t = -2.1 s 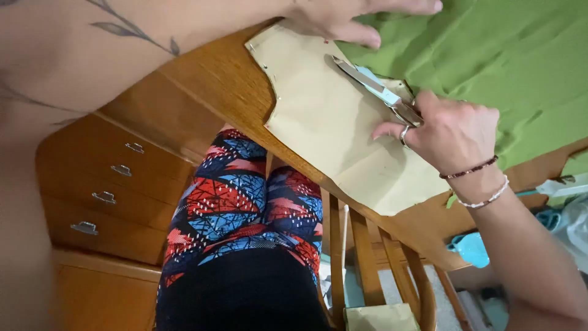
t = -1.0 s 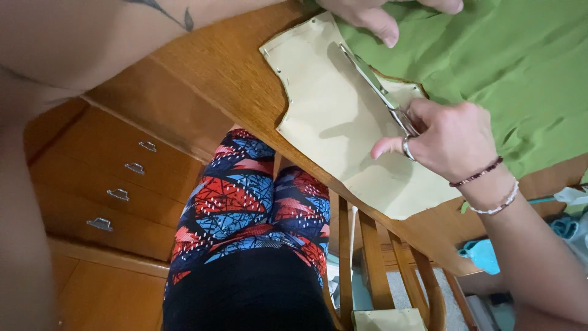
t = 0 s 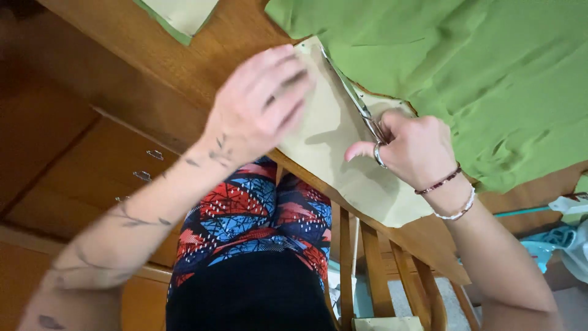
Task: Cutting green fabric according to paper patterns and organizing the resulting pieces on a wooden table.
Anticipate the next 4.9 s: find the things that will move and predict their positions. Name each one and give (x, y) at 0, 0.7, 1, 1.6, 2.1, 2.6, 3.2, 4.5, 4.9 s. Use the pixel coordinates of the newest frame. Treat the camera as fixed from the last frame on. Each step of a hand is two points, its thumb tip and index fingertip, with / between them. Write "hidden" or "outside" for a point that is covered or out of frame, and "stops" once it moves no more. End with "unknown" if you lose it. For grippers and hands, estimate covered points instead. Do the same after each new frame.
metal scissors: (362, 109) (358, 103) (356, 103) (369, 106) (402, 72) (416, 33) (426, 23) (320, 75) (326, 112)
bunch of green fabric scraps: hidden hidden hidden hidden hidden hidden hidden (193, 79) (177, 63)
left hand: (314, 103)/(313, 87) (308, 114)/(310, 91) (309, 115)/(311, 91) (311, 114)/(311, 91) (306, 112)/(309, 92) (303, 120)/(306, 100) (303, 119)/(308, 97) (195, 93)/(182, 85) (177, 72)/(162, 72)
right hand: (348, 155)/(397, 143) (343, 154)/(394, 143) (337, 152)/(393, 138) (365, 156)/(405, 141) (411, 121)/(459, 95) (448, 88)/(507, 32) (457, 72)/(514, 12) (321, 135)/(346, 124) (316, 172)/(337, 163)

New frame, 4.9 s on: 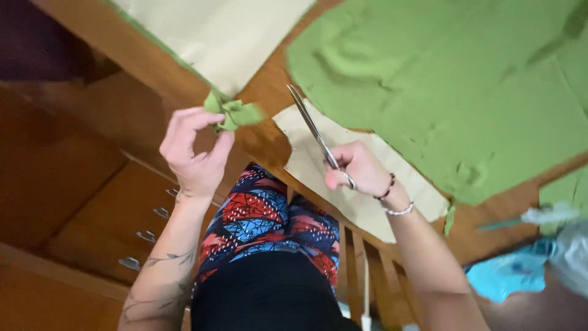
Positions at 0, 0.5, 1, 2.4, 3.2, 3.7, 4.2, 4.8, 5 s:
metal scissors: (322, 142) (443, 246) (482, 282) (483, 276) (469, 217) (476, 220) (526, 292) (521, 310) (536, 311)
bunch of green fabric scraps: (230, 112) (403, 239) (452, 267) outside outside outside outside (448, 312) (465, 272)
left hand: (228, 118)/(222, 117) (391, 237)/(404, 236) (438, 197)/(447, 192) outside outside outside outside (465, 310)/(441, 304) (487, 275)/(445, 270)
right hand: (316, 186)/(332, 179) (400, 235)/(402, 228) (464, 258)/(464, 264) (472, 310)/(437, 274) (453, 229)/(441, 234) (458, 231)/(459, 245) (522, 318)/(481, 273) outside/(469, 297) (529, 323)/(489, 294)

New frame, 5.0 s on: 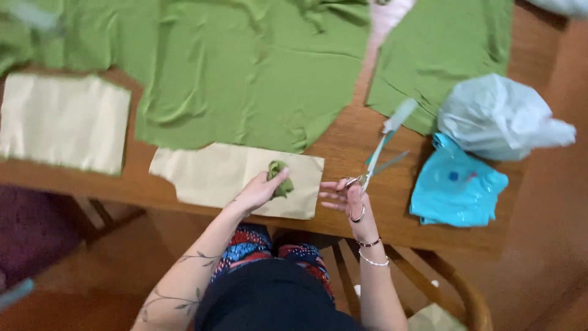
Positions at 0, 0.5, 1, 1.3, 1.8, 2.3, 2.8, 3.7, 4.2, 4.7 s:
metal scissors: (366, 177) (386, 216) (372, 204) (284, 161) (88, 136) (125, 127) (34, 116) outside outside outside
large green fabric: (239, 60) (239, 60) (239, 60) (239, 60) (239, 60) (239, 60) (120, 23) outside (98, 9) (114, 26)
bunch of green fabric scraps: (278, 178) (420, 2) outside stops
left hand: (297, 171)/(291, 193) outside (295, 169)/(298, 168) (168, 157)/(169, 157) (114, 74)/(104, 56) outside/(2, 64) outside outside outside outside
right hand: (356, 186)/(337, 191) (372, 223)/(355, 220) (352, 207)/(333, 211) (264, 167)/(259, 178) (63, 151)/(76, 159) (107, 139)/(108, 152) (19, 141)/(34, 154) outside outside/(2, 134) outside

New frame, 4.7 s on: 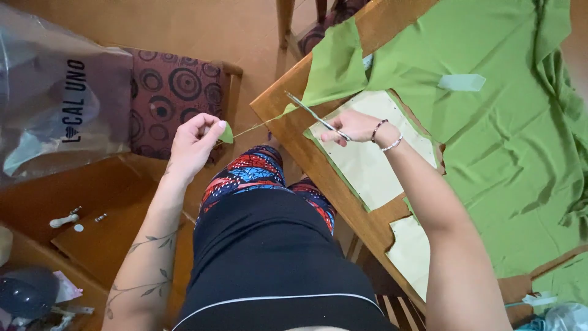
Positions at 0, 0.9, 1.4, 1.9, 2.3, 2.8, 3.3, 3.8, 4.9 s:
metal scissors: (318, 118) (459, 221) outside outside (531, 213) (486, 244) (432, 246) (428, 265) (490, 307)
large green fabric: (501, 129) (501, 129) (478, 139) (512, 172) (543, 177) (506, 172) (483, 169) (473, 141) (473, 141)
thin green fabric strip: (229, 134) (397, 182) (587, 252) hidden hidden hidden hidden hidden hidden
small clear plastic pin box: (461, 83) (461, 83) (461, 83) (461, 83) (461, 83) (461, 83) (461, 83) (461, 83) (520, 296)
left hand: (223, 125)/(224, 127) (378, 161)/(382, 149) (317, 77)/(317, 72) (289, 88)/(284, 105) (246, 155)/(249, 133) unknown
right hand: (320, 138)/(340, 141) (420, 206)/(426, 215) outside outside (515, 206)/(509, 207) (472, 236)/(457, 235) (416, 237)/(409, 243) (414, 260)/(417, 258) (479, 314)/(483, 315)

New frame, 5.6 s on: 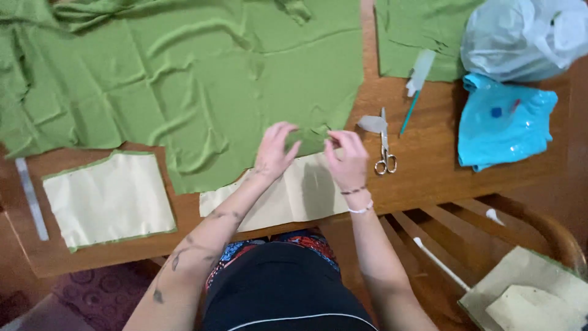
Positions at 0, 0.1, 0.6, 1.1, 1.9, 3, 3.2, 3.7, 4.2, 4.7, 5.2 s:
large green fabric: (193, 78) (193, 78) (150, 75) (155, 72) (124, 81) (189, 99) (193, 109) (181, 97) (211, 116) (209, 117) (206, 118)
left hand: (299, 143)/(297, 129) (276, 155)/(273, 141) (195, 150)/(235, 161) (192, 169)/(191, 161) (161, 116)/(161, 96) outside outside outside (184, 212)/(175, 206) (194, 169)/(187, 157) (178, 170)/(180, 166)
right hand: (327, 141)/(327, 134) (302, 140)/(312, 117) (216, 169)/(224, 163) (242, 78)/(260, 70) (272, 74)/(267, 71) (212, 31)/(208, 25) (221, 43)/(208, 38) (218, 43)/(221, 16) (209, 143)/(206, 133) (202, 164)/(194, 145) (204, 163)/(197, 144)

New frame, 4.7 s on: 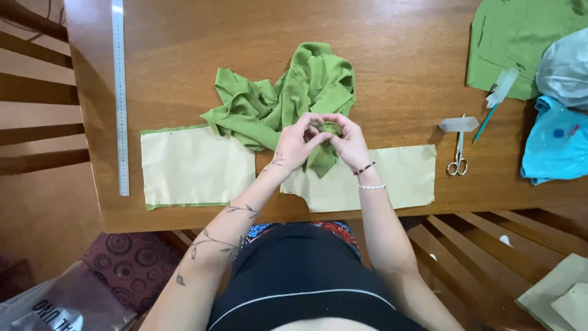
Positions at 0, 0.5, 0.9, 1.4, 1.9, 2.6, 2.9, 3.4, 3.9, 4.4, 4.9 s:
large green fabric: (294, 101) (296, 102) (296, 102) (291, 101) (304, 116) (310, 77) (303, 98) outside (282, 66) (320, 29) hidden
rectangular paper pattern pinned to green fabric: (198, 168) (198, 168) (198, 168) (198, 168) (198, 168) (198, 168) (198, 168) (198, 168) (198, 168) (227, 131) (236, 155)
left hand: (328, 134)/(324, 123) (317, 133)/(325, 128) (317, 129)/(320, 124) (327, 129)/(320, 127) (328, 161)/(310, 153) (39, 38)/outside (126, 82)/(66, 46) outside outside (280, 130)/(264, 106) (275, 207)/(278, 189)
right hand: (323, 134)/(321, 115) (333, 131)/(331, 113) (328, 129)/(327, 117) (323, 140)/(327, 125) (405, 122)/(408, 122) outside (582, 34)/outside outside (424, 10)/outside outside unknown

